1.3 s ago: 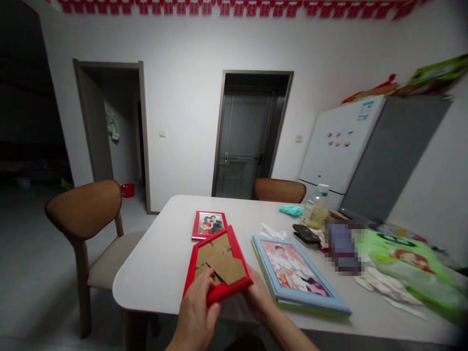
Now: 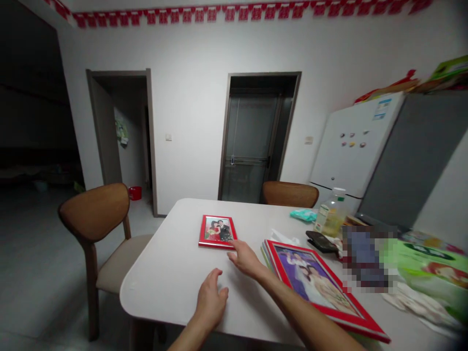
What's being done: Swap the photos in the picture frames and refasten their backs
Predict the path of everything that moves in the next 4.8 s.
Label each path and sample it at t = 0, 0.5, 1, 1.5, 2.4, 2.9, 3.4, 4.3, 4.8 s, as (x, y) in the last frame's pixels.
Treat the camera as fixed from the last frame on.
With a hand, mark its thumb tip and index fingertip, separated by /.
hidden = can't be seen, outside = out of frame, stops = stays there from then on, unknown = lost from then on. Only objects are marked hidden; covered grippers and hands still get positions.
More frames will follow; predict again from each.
red picture frame with couple portrait: (218, 231) (216, 255) (217, 281) (199, 273) (205, 284) (207, 285) (209, 287) (209, 286) (213, 291)
brown backing board: hidden hidden hidden (197, 273) (199, 282) (202, 283) (201, 287) (202, 287) (202, 279)
photo of couple with red dress: (218, 230) (216, 253) (217, 278) hidden hidden hidden hidden hidden hidden
left hand: (223, 291)/(223, 271) (219, 310)/(220, 276) (229, 321)/(231, 298) (189, 298)/(173, 276) (195, 332)/(198, 318) (195, 332)/(198, 320) (195, 332)/(197, 317) (194, 330)/(197, 312) (197, 309)/(194, 278)
right hand: (233, 252)/(231, 242) (225, 284)/(217, 277) (252, 271)/(247, 264) (215, 292)/(211, 276) (205, 307)/(200, 310) (190, 273)/(190, 279) (205, 259)/(203, 257) (217, 282)/(215, 277) (218, 284)/(213, 269)

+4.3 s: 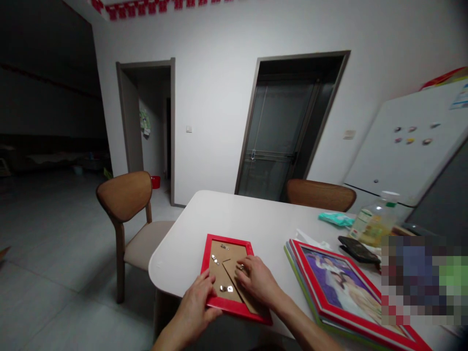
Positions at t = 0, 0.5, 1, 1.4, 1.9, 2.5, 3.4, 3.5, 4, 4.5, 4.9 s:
red picture frame with couple portrait: (233, 274) (238, 279) (238, 279) (239, 274) (239, 274) (247, 282) stops
brown backing board: (232, 273) (234, 265) (204, 256) (186, 262) stops
photo of couple with red dress: hidden hidden (238, 272) (237, 272) (236, 260) (209, 271) (210, 257) (210, 247) (255, 276) (245, 274) (243, 277)
left hand: (217, 311)/(220, 296) (221, 292)/(217, 264) (189, 258)/(190, 250) (171, 260)/(170, 248) (251, 292)/(253, 262) (189, 283)/(185, 266) (203, 284)/(215, 262) (200, 265)/(203, 251) (227, 288)/(222, 264) (236, 313)/(239, 293) (190, 299)/(194, 268)
right hand: (238, 271)/(236, 267) (241, 273)/(235, 258) (246, 264)/(244, 250) (264, 277)/(262, 258) (258, 262)/(261, 243) (271, 281)/(269, 266) (225, 257)/(225, 242) (228, 258)/(226, 249) (270, 265)/(259, 255) (258, 263)/(253, 260) (244, 265)/(243, 255)

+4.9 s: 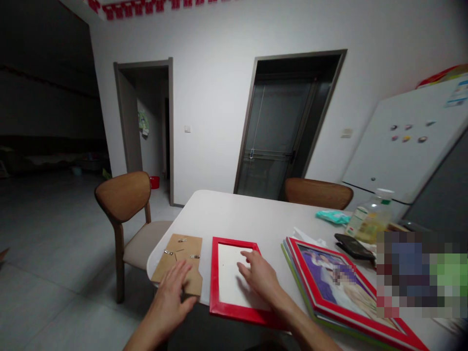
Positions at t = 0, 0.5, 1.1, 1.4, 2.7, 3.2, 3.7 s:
red picture frame with couple portrait: (243, 277) (243, 277) (238, 273) (235, 273) (234, 273) (235, 273) (233, 277)
brown backing board: (180, 261) (181, 259) (238, 271) (235, 271) (232, 272) (234, 270) (228, 277)
left hand: (188, 297)/(192, 267) (165, 286)/(171, 268) (232, 303)/(234, 293) (230, 326)/(231, 299) (223, 321)/(225, 291) (223, 323)/(227, 283) (226, 322)/(227, 298)
right hand: (241, 263)/(241, 253) (191, 285)/(188, 260) (258, 298)/(251, 281) (253, 297)/(245, 282) (252, 273)/(246, 275) (218, 261)/(217, 271) (226, 249)/(223, 251)

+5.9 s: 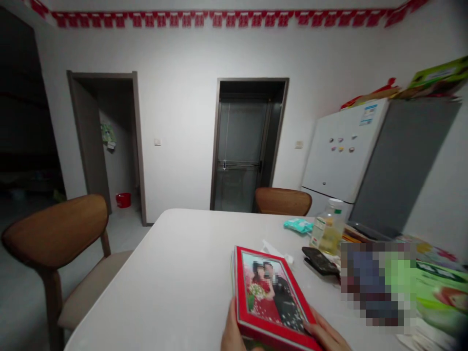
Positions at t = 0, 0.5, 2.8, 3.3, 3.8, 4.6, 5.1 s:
red picture frame with purple photo: hidden (211, 266) (203, 254) stops
red picture frame with couple portrait: (272, 292) (211, 240) (211, 238) (211, 238) (211, 238) (206, 237) (193, 293)
photo of couple with red dress: (271, 292) (211, 240) (211, 237) (211, 237) (211, 237) (206, 236) (197, 290)
stacked blue and green picture frames: (235, 283) (214, 271) (209, 270) stops
crumpled white wipe: (278, 253) (278, 253) hidden hidden (289, 302) (298, 279) (298, 279)
left hand: (255, 343)/(238, 292) (196, 272)/(190, 247) (184, 277)/(180, 262) (184, 277)/(181, 262) (184, 277)/(181, 262) (185, 287)/(182, 272) (192, 319)/(191, 295)

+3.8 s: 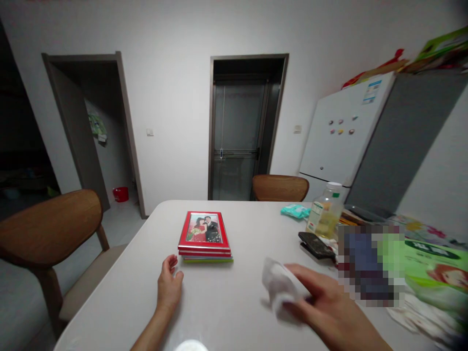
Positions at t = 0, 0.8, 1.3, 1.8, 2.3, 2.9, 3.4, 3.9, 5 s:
red picture frame with couple portrait: (204, 230) (199, 228) (182, 290) outside outside outside (198, 348) (201, 347) outside
brown backing board: hidden hidden hidden outside outside outside (195, 347) outside (146, 335)
photo of couple with red dress: (204, 229) (199, 227) (186, 286) hidden hidden hidden hidden hidden outside
crumpled white wipe: (284, 290) (293, 263) stops
left hand: (178, 270)/(174, 255) (178, 280)/(175, 265) (181, 317)/(181, 291) outside outside outside outside outside (116, 341)/(118, 317)
right hand: (301, 298)/(287, 302) (203, 254)/(200, 245) (199, 298)/(196, 273) outside/(212, 329) (235, 343)/(228, 312) outside (176, 316)/(176, 317) (195, 292)/(194, 288) (199, 328)/(203, 302)

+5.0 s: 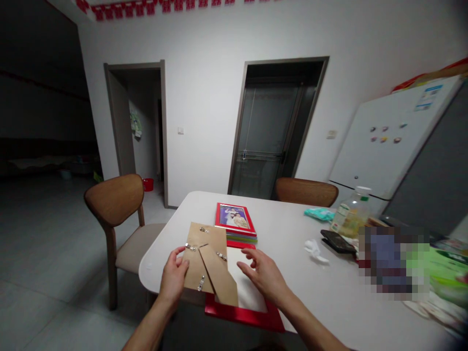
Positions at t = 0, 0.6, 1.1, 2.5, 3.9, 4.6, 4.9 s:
red picture frame with couple portrait: (246, 288) (242, 278) (244, 277) (245, 283) stops
brown backing board: (207, 260) (187, 267) (181, 265) stops
photo of couple with red dress: (246, 282) (242, 276) (222, 243) (207, 249) (246, 281) (239, 276) (245, 279)
left hand: (190, 258)/(187, 249) (185, 267)/(183, 250) (222, 274)/(226, 248) (195, 268)/(205, 256) (234, 322)/(234, 298) (216, 328)/(225, 291) (167, 299)/(172, 276)
right hand: (242, 264)/(242, 253) (263, 267)/(262, 252) (257, 262)/(258, 249) (228, 258)/(227, 249) (256, 265)/(258, 265) (234, 270)/(231, 268) (189, 290)/(193, 274)

